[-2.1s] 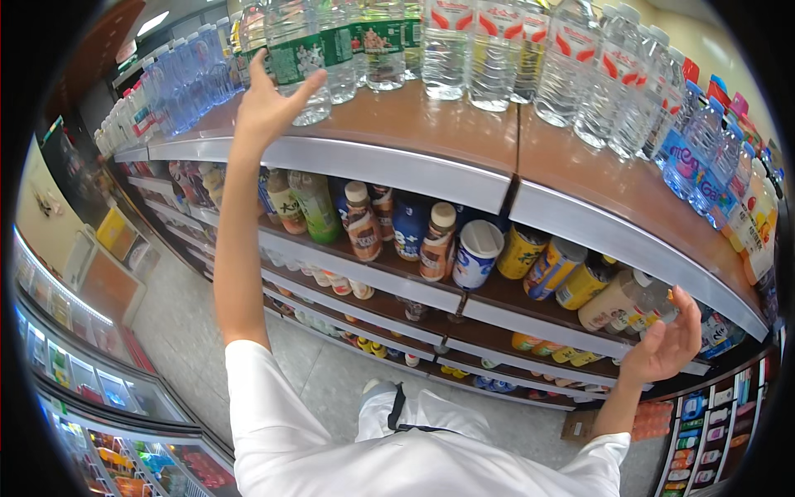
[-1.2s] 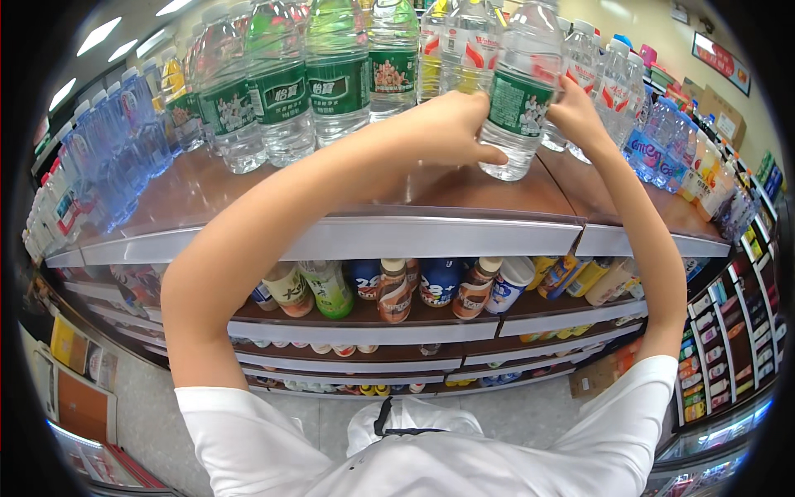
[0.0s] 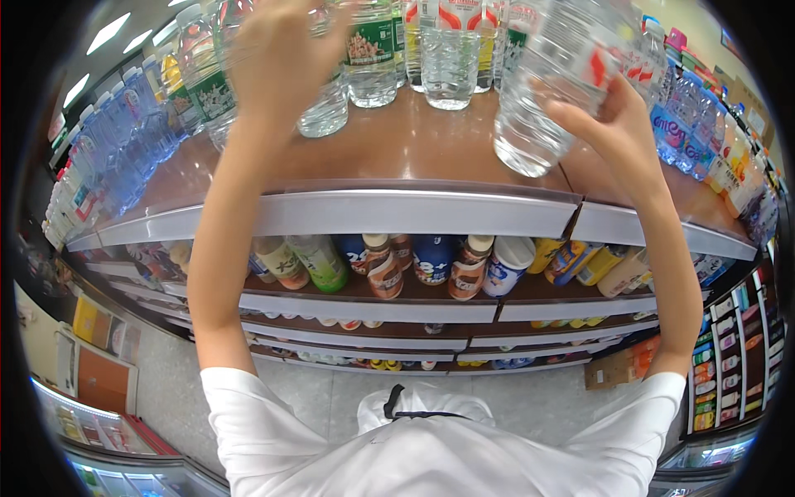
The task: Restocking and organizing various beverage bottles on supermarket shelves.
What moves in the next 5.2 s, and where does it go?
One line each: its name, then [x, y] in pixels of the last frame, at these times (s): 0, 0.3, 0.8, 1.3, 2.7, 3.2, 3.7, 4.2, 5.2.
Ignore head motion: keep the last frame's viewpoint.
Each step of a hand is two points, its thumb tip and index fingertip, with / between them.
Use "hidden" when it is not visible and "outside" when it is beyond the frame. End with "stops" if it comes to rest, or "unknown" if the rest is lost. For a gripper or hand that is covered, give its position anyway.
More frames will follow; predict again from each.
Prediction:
red-label water bottle: [565, 81] [431, 65] [346, 39] [313, 66] [313, 66] [313, 66] [319, 69] [378, 49] [372, 35]
green-label water bottle: [323, 84] [315, 68] [241, 59] [497, 75] [600, 88] stops
green-label water bottle: [371, 47] [371, 47] hidden hidden [376, 48] [381, 59] [498, 67] [488, 64] [484, 60]
left hand: [368, 38]/outside outside unknown
right hand: [552, 103]/[563, 65] [423, 81]/[441, 42] [327, 82]/[375, 43] [509, 49]/[523, 32] outside outside outside outside [696, 62]/[696, 63]

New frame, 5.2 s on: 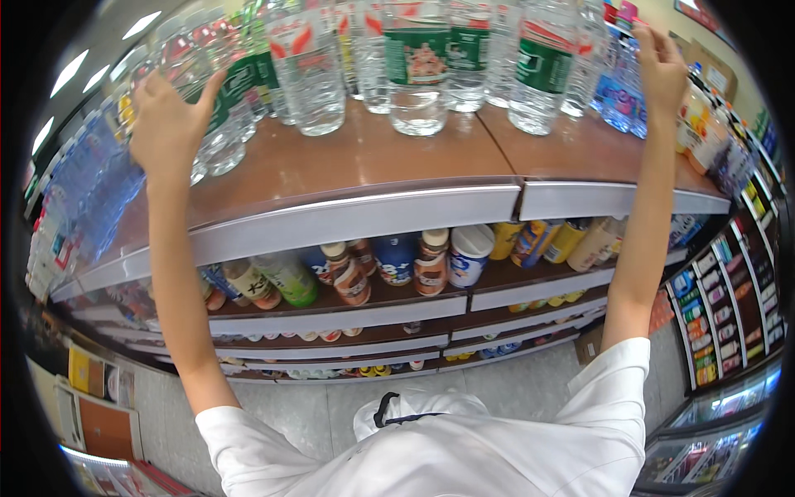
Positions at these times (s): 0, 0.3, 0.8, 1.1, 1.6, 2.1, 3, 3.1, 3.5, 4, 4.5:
green-label water bottle: [205, 109] [197, 100] [370, 72] [544, 95] [633, 107] [597, 85] stops
green-label water bottle: [165, 122] [165, 122] [165, 122] [165, 122] [165, 122] [165, 122] hidden hidden hidden [172, 126] [121, 132]
red-label water bottle: [584, 62] [584, 62] [585, 67] [618, 71] [732, 131] [703, 159] [255, 147] [252, 145] [246, 99] [315, 50] [315, 50]
left hand: [219, 69]/[153, 75] [213, 79]/[153, 79] [410, 72]/outside [584, 94]/outside [668, 94]/[633, 2] [628, 86]/[588, 9] [251, 25]/[244, 11] [239, 40]/[235, 27] [252, 54]/[223, 71] [180, 83]/[123, 89] [148, 108]/[103, 129]
right hand: [639, 28]/[640, 29] [592, 42]/[605, 38] [575, 52]/[583, 48] [607, 39]/[628, 37] [720, 110]/[742, 121] [715, 161]/[721, 144] [228, 74]/[279, 24] [223, 78]/[277, 30] [333, 56]/[361, 5] [671, 101]/[666, 89] [655, 107]/[647, 104]

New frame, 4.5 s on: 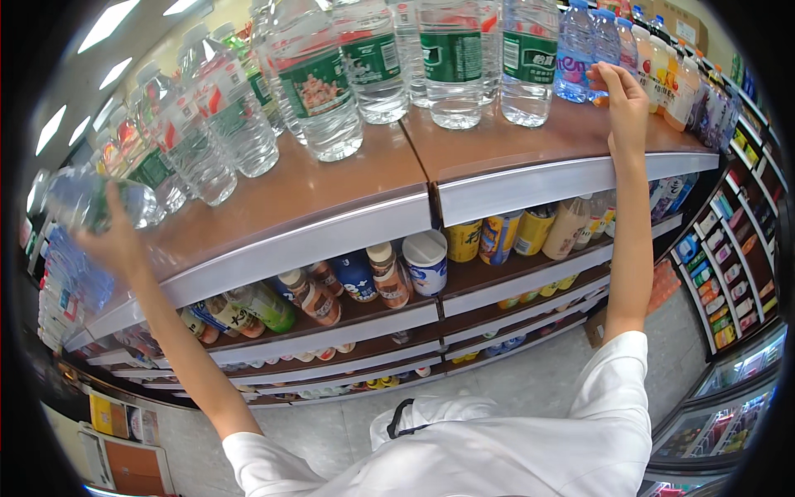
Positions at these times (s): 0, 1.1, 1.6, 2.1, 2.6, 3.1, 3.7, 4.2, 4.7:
green-label water bottle: [99, 201] [397, 63] [408, 65] stops
blue Ganten water bottle: [574, 53] [574, 56] [611, 50] [331, 125] [221, 137] [232, 135] [256, 122] stops
pink vitamin drink bottle: [646, 68] [646, 68] [646, 68] [646, 68] [646, 68] [646, 68] [646, 68] [643, 74] [662, 80]
left hand: [117, 179]/[85, 200] [427, 68]/[333, 30] [381, 131]/[343, 88] [405, 226]/[311, 142] [240, 131]/[188, 116] [241, 154]/[165, 139] [515, 183]/[514, 131] [522, 146]/[514, 120] [525, 143]/[509, 126]
right hand: [602, 65]/[594, 64] [566, 13]/[585, 8] [609, 11]/[633, 3] [350, 208]/[352, 38] [545, 61]/[548, 41] [638, 117]/[639, 111] [648, 34]/[657, 23] [634, 28]/[643, 25] outside

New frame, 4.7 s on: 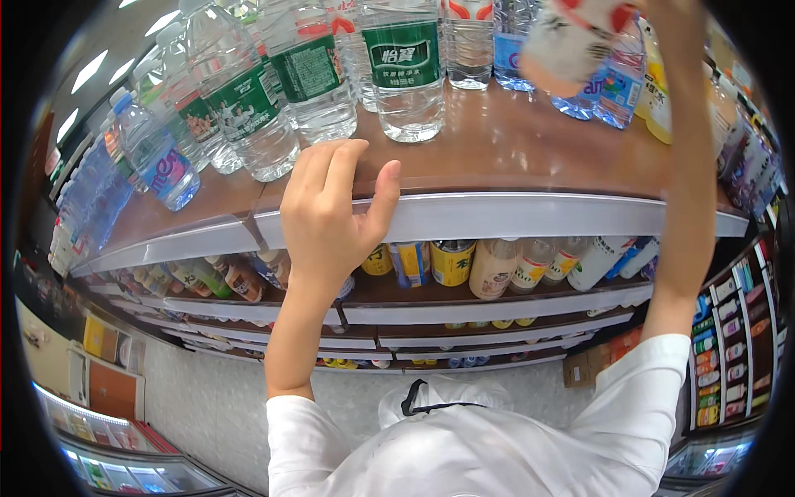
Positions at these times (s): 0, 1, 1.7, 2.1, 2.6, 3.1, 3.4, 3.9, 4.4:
pink vitamin drink bottle: [574, 43] [461, 37] stops
yellow lemon vitamin drink bottle: [658, 97] [658, 97] [672, 92] [652, 66] [347, 102] [335, 86] [326, 71] stops
pink vitamin drink bottle: [704, 128] [704, 128] [704, 128] [704, 128] [704, 128] [704, 128] [704, 128] [709, 127] [621, 98]
left hand: [389, 166]/[363, 146] [393, 170]/[370, 153] [390, 168]/[370, 157] [390, 169]/[368, 159] [412, 185]/[305, 107] [377, 143]/[302, 87] [351, 142]/[291, 94] unknown

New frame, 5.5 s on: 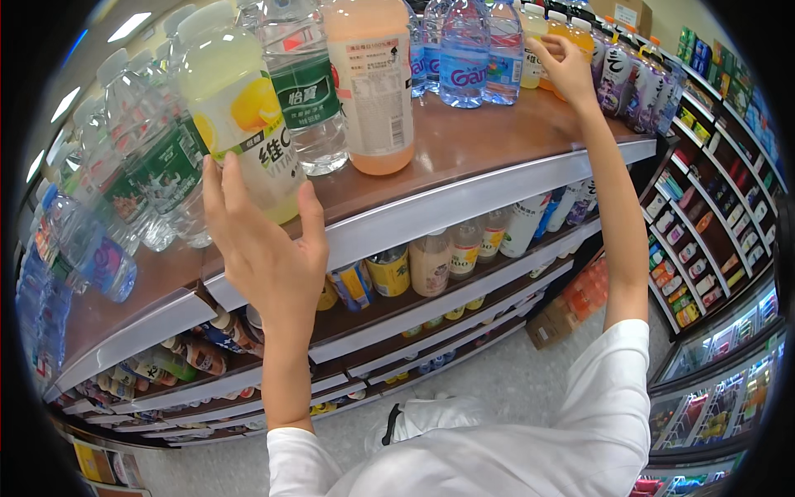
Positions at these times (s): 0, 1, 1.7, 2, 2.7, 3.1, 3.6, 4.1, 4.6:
yellow lemon vitamin drink bottle: [244, 118] [286, 106] stops
blue Ganten water bottle: [465, 52] [430, 57] [524, 70] [567, 75] [576, 75] stops
pink vitamin drink bottle: hidden [524, 50] [524, 50] [524, 50] [524, 50] [524, 50] [511, 52] [590, 77] [478, 63]
left hand: [304, 184]/[230, 150] [454, 58]/[390, 23] [540, 84]/[481, 62] [569, 88]/[543, 67] outside outside [503, 1]/outside [573, 13]/outside outside
right hand: [528, 44]/[539, 39] [583, 131]/[578, 117] [601, 131]/[595, 124] [600, 131]/[597, 122] [608, 122]/[609, 115] [601, 118]/[602, 113] [608, 108]/[606, 109] stops

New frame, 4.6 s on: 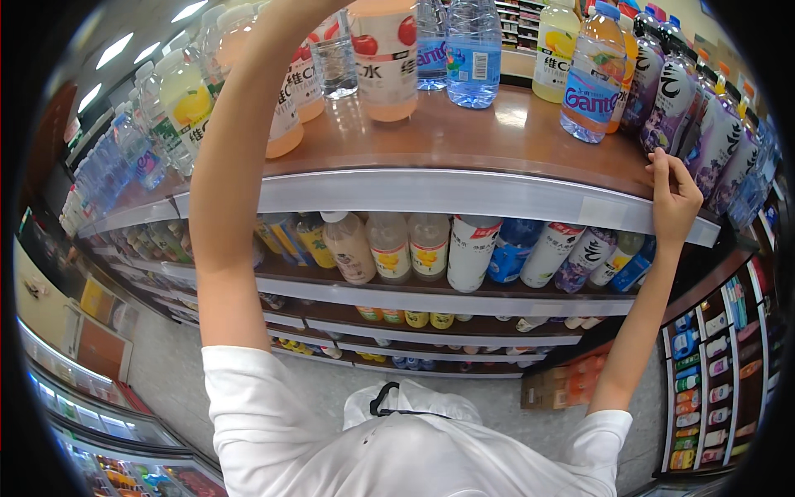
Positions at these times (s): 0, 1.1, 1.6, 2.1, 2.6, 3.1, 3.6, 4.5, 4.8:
blue Ganten water bottle: [594, 77] [594, 77] [594, 77] [594, 77] [594, 77] [594, 77] [594, 77] [595, 78] [573, 77]
pink vitamin drink bottle: [385, 57] [367, 51] stops
purple grape soda bottle: [671, 99] [669, 105] [637, 51] [420, 61] [414, 52] stops
purple grape soda bottle: [713, 143] [713, 143] [713, 143] [713, 143] [713, 143] [709, 144] [433, 78] [318, 49] [318, 49]
left hand: outside [409, 50]/[398, 4] [395, 162]/[388, 125] [406, 144]/[393, 107] [419, 142]/[421, 120] [410, 128]/[402, 104] [370, 91]/[352, 54] [348, 89]/[325, 34] [374, 96]/[358, 57]
right hand: [657, 153]/[653, 152] [655, 89]/[697, 100] [597, 56]/[685, 40] [407, 31]/outside [697, 59]/[723, 61] [690, 139]/[730, 150] [445, 32]/[475, 25] [591, 86]/[621, 82] [566, 87]/[593, 81]

